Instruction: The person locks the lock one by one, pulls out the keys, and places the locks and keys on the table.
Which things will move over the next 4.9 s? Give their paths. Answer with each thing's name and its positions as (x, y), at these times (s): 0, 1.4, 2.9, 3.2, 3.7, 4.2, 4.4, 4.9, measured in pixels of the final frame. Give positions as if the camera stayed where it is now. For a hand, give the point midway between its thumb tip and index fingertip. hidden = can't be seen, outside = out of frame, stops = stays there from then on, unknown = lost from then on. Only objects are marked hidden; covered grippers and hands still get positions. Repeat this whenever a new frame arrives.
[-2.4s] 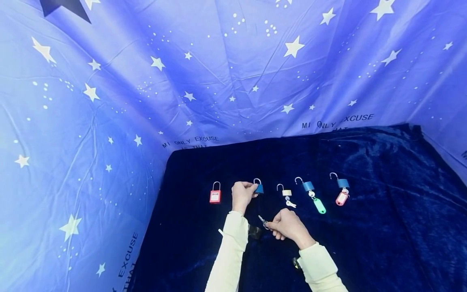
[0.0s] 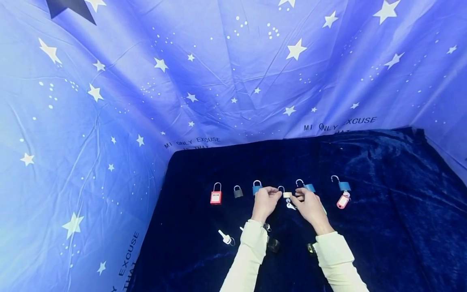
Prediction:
right hand: (301, 194) (298, 192) (294, 191) (294, 191) (293, 193) (293, 193) (293, 193) (289, 194)

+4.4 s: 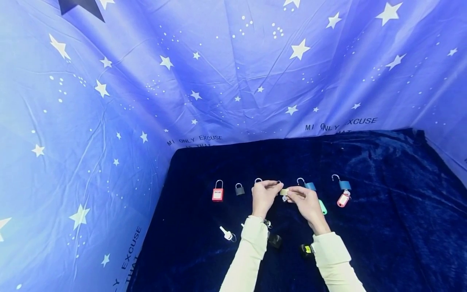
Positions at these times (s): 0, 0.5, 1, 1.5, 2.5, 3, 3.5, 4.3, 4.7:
small brass padlock: (284, 191) (282, 193) (281, 190) (280, 190) (282, 188) (280, 189) (281, 188) (283, 183) (281, 180)
silver keys on a ring: (285, 199) (282, 199) (282, 198) hidden hidden hidden hidden hidden (281, 189)
right hand: (294, 191) (290, 192) (288, 193) (285, 195) (286, 192) (285, 194) (285, 193) stops

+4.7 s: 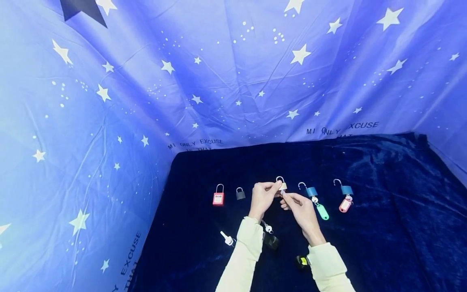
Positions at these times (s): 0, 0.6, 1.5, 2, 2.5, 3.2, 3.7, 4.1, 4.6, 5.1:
small brass padlock: (282, 184) (282, 185) (286, 186) (289, 186) (278, 175) (280, 183) (279, 187) (281, 188) (283, 191) (284, 191)
silver keys on a ring: (282, 193) (283, 193) (287, 195) (290, 194) (288, 204) (288, 220) stops
left hand: (288, 184) (288, 184) (293, 184) (294, 182) (285, 174) (287, 183) (286, 186) stops
right hand: (288, 195) (289, 196) (294, 197) (296, 198) (295, 210) (296, 227) stops

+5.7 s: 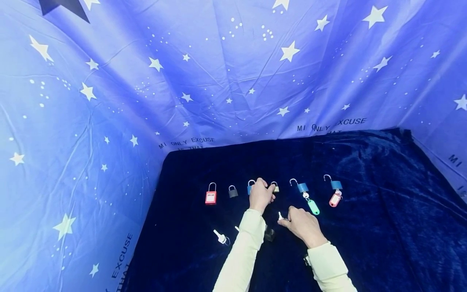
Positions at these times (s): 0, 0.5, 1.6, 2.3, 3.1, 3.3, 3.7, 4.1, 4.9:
key with green tag: (312, 204) (312, 204) (312, 204) (307, 195) (314, 204) (313, 204) (305, 195) stops
left hand: (277, 186) (276, 185) (298, 185) (304, 188) (306, 190) (307, 188) (301, 179) (293, 171) (301, 171)
right hand: (291, 223) (292, 221) (313, 193) (313, 192) (313, 192) (314, 190) (313, 184) (309, 183) (306, 185)

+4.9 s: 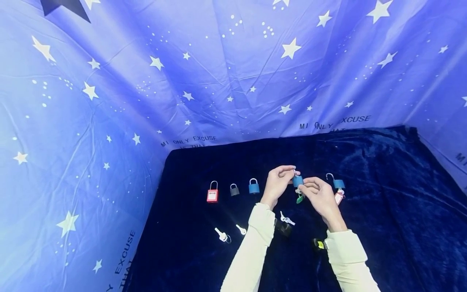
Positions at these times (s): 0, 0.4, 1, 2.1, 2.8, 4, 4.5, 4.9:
blue padlock: (298, 180) (295, 182) (292, 181) (297, 172) (295, 176) (306, 178) (294, 169) (296, 176)
key with green tag: (300, 196) (298, 198) (299, 195) (302, 183) (308, 193) (318, 196) (320, 204) (312, 210)
left hand: (302, 169) (301, 171) (298, 168) (304, 164) (305, 169) (314, 171) (301, 163) (304, 170)
right hand: (307, 184) (305, 185) (299, 190) (304, 180) (306, 188) (318, 192) (317, 200) (311, 211)

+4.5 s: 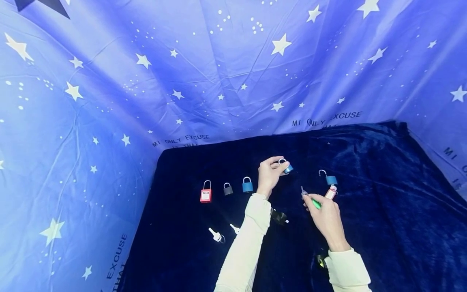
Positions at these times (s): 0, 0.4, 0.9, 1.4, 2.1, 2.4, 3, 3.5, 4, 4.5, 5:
blue padlock: (287, 167) (288, 174) (290, 179) stops
key with green tag: (313, 201) (305, 208) (303, 208) (304, 208) (300, 208) (301, 207) (299, 204) (297, 202) (302, 204) (307, 205) (307, 205)
left hand: (294, 161) (296, 168) (298, 173) (300, 174) (300, 174) (300, 174) (300, 174) (299, 174) (297, 173) (305, 169) (322, 178)
right hand: (310, 198) (304, 209) (305, 212) (304, 212) (301, 211) (303, 212) (306, 209) (307, 206) (310, 202) (325, 187) (338, 185)

